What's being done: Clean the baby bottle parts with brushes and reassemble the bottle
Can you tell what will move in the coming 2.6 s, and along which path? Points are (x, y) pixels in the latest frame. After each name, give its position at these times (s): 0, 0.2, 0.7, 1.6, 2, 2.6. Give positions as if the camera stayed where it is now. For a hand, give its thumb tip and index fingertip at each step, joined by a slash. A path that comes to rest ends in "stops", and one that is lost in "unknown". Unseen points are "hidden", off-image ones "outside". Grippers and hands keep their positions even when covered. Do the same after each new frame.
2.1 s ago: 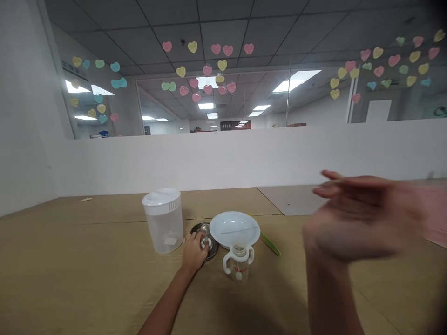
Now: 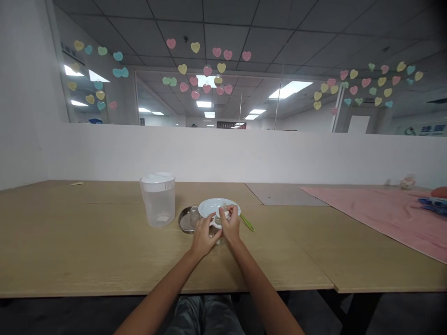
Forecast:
right hand: (222, 210)/(227, 212) (221, 214)/(225, 217) (221, 215)/(222, 217) (227, 217)/(224, 212) (219, 225)/(217, 221) (219, 220)/(219, 209)

